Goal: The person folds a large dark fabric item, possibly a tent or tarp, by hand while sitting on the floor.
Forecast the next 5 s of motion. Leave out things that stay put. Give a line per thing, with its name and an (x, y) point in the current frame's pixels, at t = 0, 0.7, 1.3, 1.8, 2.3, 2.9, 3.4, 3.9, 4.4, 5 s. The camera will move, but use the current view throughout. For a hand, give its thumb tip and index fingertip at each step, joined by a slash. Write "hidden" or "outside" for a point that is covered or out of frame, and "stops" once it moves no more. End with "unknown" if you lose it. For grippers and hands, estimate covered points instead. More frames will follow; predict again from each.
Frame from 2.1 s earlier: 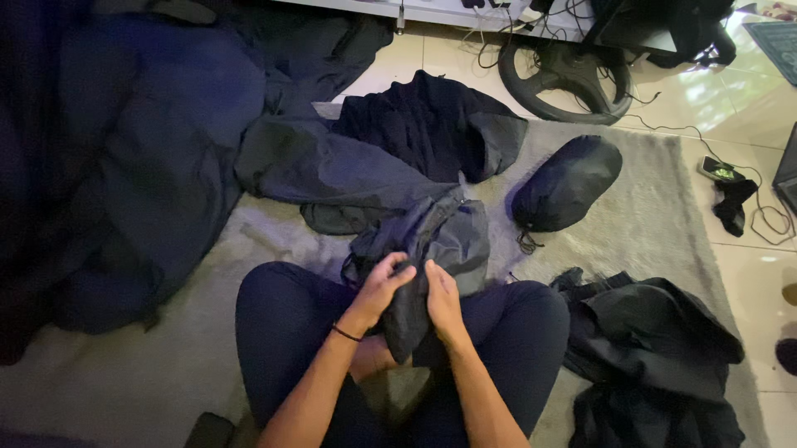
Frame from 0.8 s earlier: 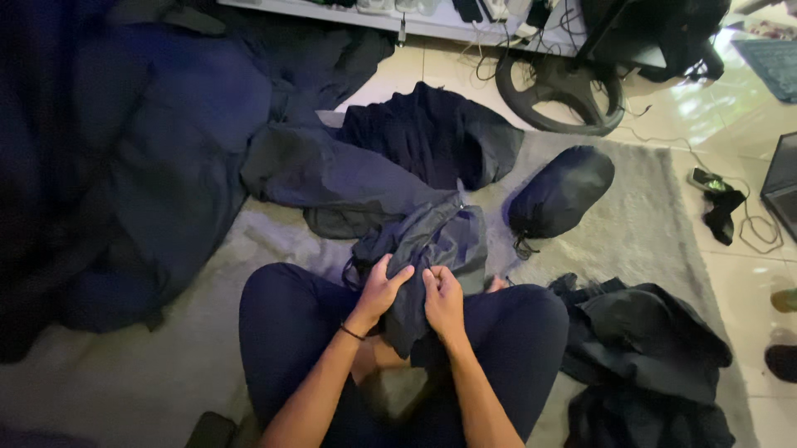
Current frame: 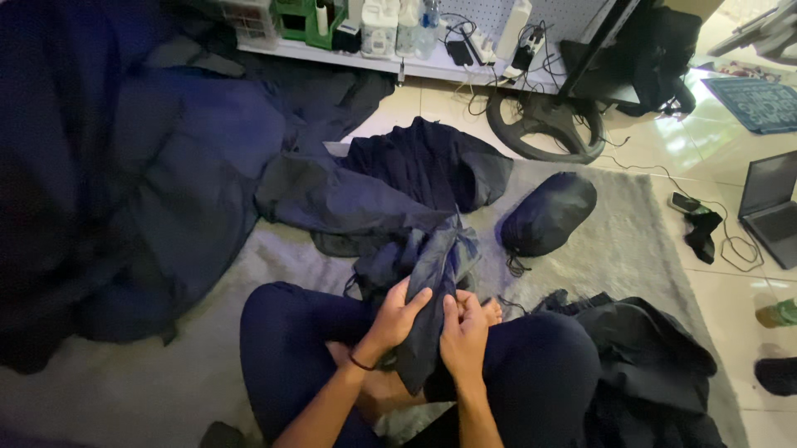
left hand: (430, 288)/(436, 283) (441, 290)/(445, 289) (435, 294)/(413, 273) (448, 300)/(444, 285) (430, 289)/(434, 278) (435, 285)/(435, 294) (431, 284)/(431, 288) (420, 284)/(420, 293) (403, 286)/(403, 294) (409, 280)/(409, 291)
right hand: (450, 298)/(448, 302) (468, 305)/(465, 315) (461, 297)/(458, 302) (464, 300)/(459, 305) (446, 277)/(441, 286) (447, 282)/(442, 300) (441, 292)/(440, 306) (437, 291)/(431, 305) (410, 304)/(408, 314) (437, 295)/(433, 312)

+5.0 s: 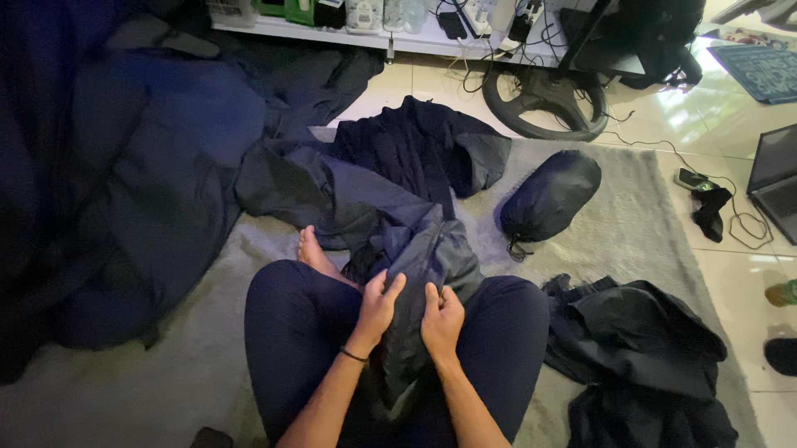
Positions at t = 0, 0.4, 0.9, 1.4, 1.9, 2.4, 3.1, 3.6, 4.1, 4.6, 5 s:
left hand: (403, 272)/(402, 285) (400, 276)/(395, 268) (397, 276)/(392, 273) (423, 291)/(426, 289) (410, 280)/(409, 291) (419, 287)/(418, 282) (406, 270)/(403, 282) (417, 290)/(413, 303) (398, 273)/(398, 283) (383, 262)/(383, 271) (395, 276)/(381, 287)
right hand: (433, 287)/(429, 306) (418, 288)/(421, 301) (436, 285)/(433, 297) (440, 286)/(435, 295) (415, 287)/(417, 301) (429, 280)/(428, 296) (416, 283)/(418, 305) (434, 278)/(430, 299) (428, 286)/(428, 307) (467, 280)/(464, 291) (449, 278)/(444, 294)

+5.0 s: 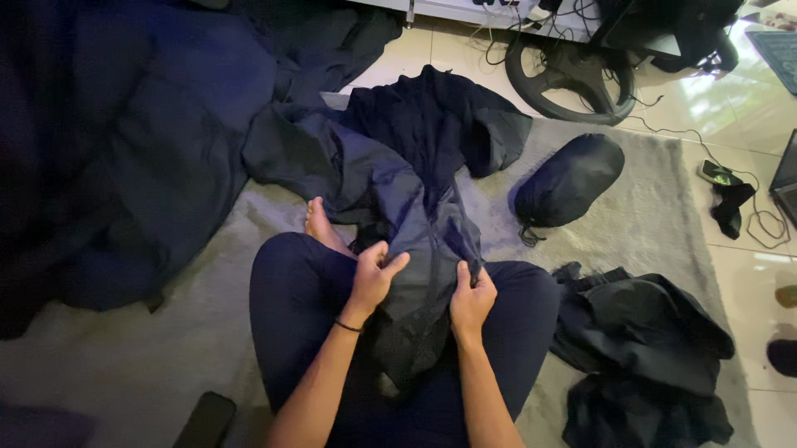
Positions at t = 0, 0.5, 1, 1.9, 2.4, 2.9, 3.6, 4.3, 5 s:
left hand: (406, 255)/(391, 265) (398, 249)/(394, 257) (410, 272)/(399, 273) (417, 256)/(416, 256) (415, 259)/(408, 253) (390, 253)/(375, 239) (412, 271)/(404, 278) (405, 250)/(406, 257) (423, 261)/(412, 266)
right hand: (461, 260)/(456, 276) (428, 271)/(433, 296) (438, 268)/(438, 268) (434, 265)/(428, 274) (446, 263)/(449, 277) (440, 268)/(455, 268) (444, 266)/(451, 273) (452, 263)/(450, 272) (430, 270)/(434, 272)

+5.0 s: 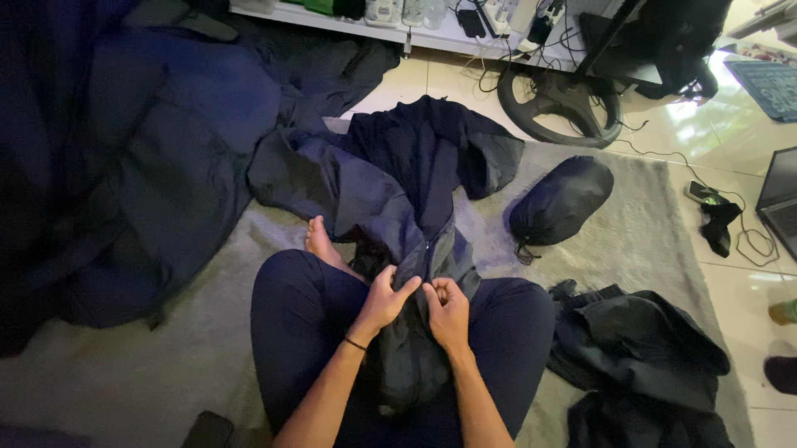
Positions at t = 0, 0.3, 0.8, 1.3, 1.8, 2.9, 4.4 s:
left hand: (420, 278)/(409, 282) (422, 281)/(424, 281) (412, 272)/(413, 283) (404, 274)/(402, 283) (389, 263)/(389, 274) (414, 272)/(413, 276) (416, 278)/(408, 263)
right hand: (427, 287)/(431, 289) (444, 282)/(443, 286) (407, 301)/(421, 309) (398, 312)/(418, 322) (392, 316)/(412, 325) (423, 286)/(419, 301) (446, 272)/(443, 277)

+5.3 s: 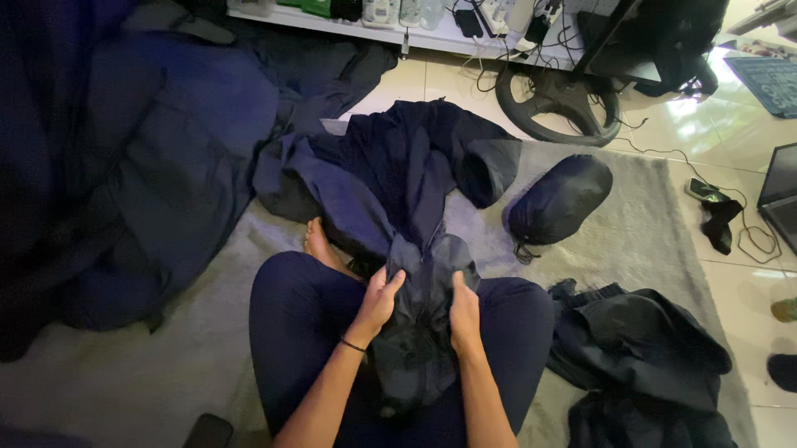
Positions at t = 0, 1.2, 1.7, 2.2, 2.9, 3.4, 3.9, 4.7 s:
left hand: (404, 267)/(411, 263) (409, 275)/(400, 258) (392, 265)/(381, 251) (395, 297)/(399, 269) (373, 274)/(372, 261) (381, 269)/(360, 246) (418, 305)/(387, 314) (411, 276)/(401, 296)
right hand: (452, 269)/(435, 278) (442, 277)/(442, 280) (468, 276)/(467, 286) (423, 288)/(437, 278) (438, 286)/(441, 291) (422, 298)/(434, 292) (421, 300)/(437, 302) (439, 285)/(438, 292)

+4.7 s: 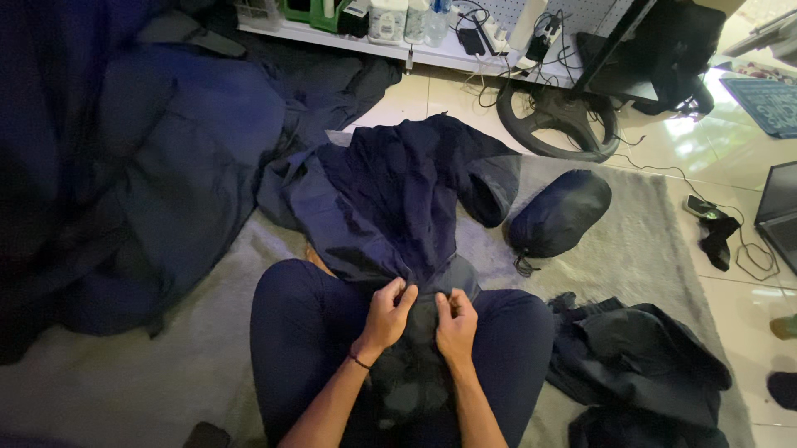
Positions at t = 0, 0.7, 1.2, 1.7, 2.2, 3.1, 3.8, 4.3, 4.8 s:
left hand: (413, 285)/(404, 305) (417, 286)/(408, 299) (414, 288)/(412, 299) (403, 286)/(397, 284) (394, 277)/(389, 277) (395, 275)/(398, 269) (417, 310)/(413, 297) (430, 337)/(408, 342) (405, 372)/(387, 354)
right hand: (441, 294)/(440, 301) (432, 290)/(429, 308) (430, 296)/(427, 305) (427, 295)/(453, 280) (425, 295)/(426, 311) (436, 295)/(450, 284) (432, 294)/(441, 299) (453, 270)/(454, 271) (468, 212)/(466, 216)

